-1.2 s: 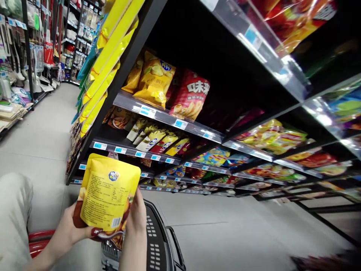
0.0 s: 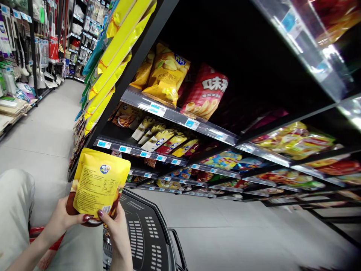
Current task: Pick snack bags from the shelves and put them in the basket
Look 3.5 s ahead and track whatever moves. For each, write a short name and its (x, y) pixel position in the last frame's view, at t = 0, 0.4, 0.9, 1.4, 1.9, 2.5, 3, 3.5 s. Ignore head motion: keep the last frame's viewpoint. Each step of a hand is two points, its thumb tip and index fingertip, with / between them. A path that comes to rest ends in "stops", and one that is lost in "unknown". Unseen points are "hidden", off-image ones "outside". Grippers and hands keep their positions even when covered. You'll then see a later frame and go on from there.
yellow potato wedge pouch: (98, 187) (98, 187) (90, 187) (71, 186) (84, 195) (77, 190) (114, 197) (106, 194)
left hand: (91, 215)/(90, 198) (90, 215)/(89, 199) (79, 211)/(78, 184) (50, 198)/(61, 203) (56, 196)/(68, 192) (53, 203)/(68, 201) (77, 219)/(82, 191) unknown
right hand: (99, 208)/(104, 191) (98, 208)/(103, 190) (85, 210)/(94, 199) (79, 230)/(83, 211) (92, 214)/(100, 199) (66, 229)/(93, 202) (95, 225)/(102, 201) (111, 226)/(99, 208)

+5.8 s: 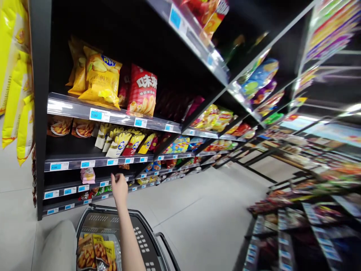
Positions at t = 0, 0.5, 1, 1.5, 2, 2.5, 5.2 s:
white fries pouch: (118, 145) (119, 141) (98, 190) (52, 250) (57, 243) (16, 245) hidden
right hand: (111, 175)/(113, 177) (108, 148)/(109, 150) (112, 200)/(106, 195) (77, 261)/(74, 249) (66, 270)/(61, 260) unknown

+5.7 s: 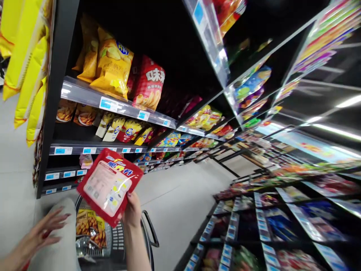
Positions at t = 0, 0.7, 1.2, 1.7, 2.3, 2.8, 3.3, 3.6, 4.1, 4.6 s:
red fries pouch: (110, 186) (74, 225) (72, 230) (81, 231) (67, 239) (62, 230) (67, 242) (59, 255) (87, 229) (81, 233)
left hand: (43, 226)/(60, 209) outside/(50, 223) outside/(49, 221) outside outside outside/(34, 237) outside/(38, 240) outside outside/(23, 258) outside/(62, 226)
right hand: (125, 191)/(120, 187) (96, 248)/(93, 235) (93, 254)/(86, 242) (93, 255)/(85, 239) outside/(71, 250) (114, 239)/(109, 229) (98, 230)/(98, 225) (105, 255)/(107, 213) (94, 246)/(94, 219) (94, 247)/(93, 223)

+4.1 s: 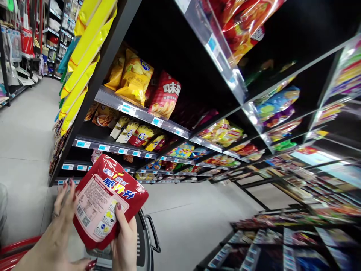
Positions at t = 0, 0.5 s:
left hand: (88, 237)/(75, 196) (86, 228)/(89, 194)

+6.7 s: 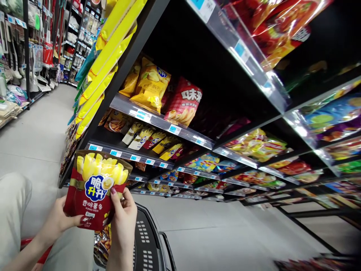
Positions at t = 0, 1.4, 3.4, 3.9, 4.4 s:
red fries pouch: (97, 190) (101, 193) hidden hidden (124, 238)
white fries pouch: (141, 139) (141, 139) (141, 139) (142, 137) (147, 164)
left hand: (86, 218)/(85, 203) (92, 220)/(90, 195) unknown

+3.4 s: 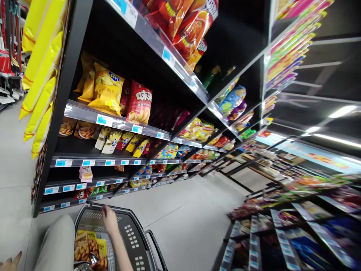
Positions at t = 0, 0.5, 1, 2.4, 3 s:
white fries pouch: (112, 142) (111, 142) (115, 171) (70, 235) (71, 234)
right hand: (104, 207)/(101, 209) (103, 147)/(105, 143) (123, 177)/(125, 179) (86, 254)/(90, 250) (86, 255)/(90, 251)

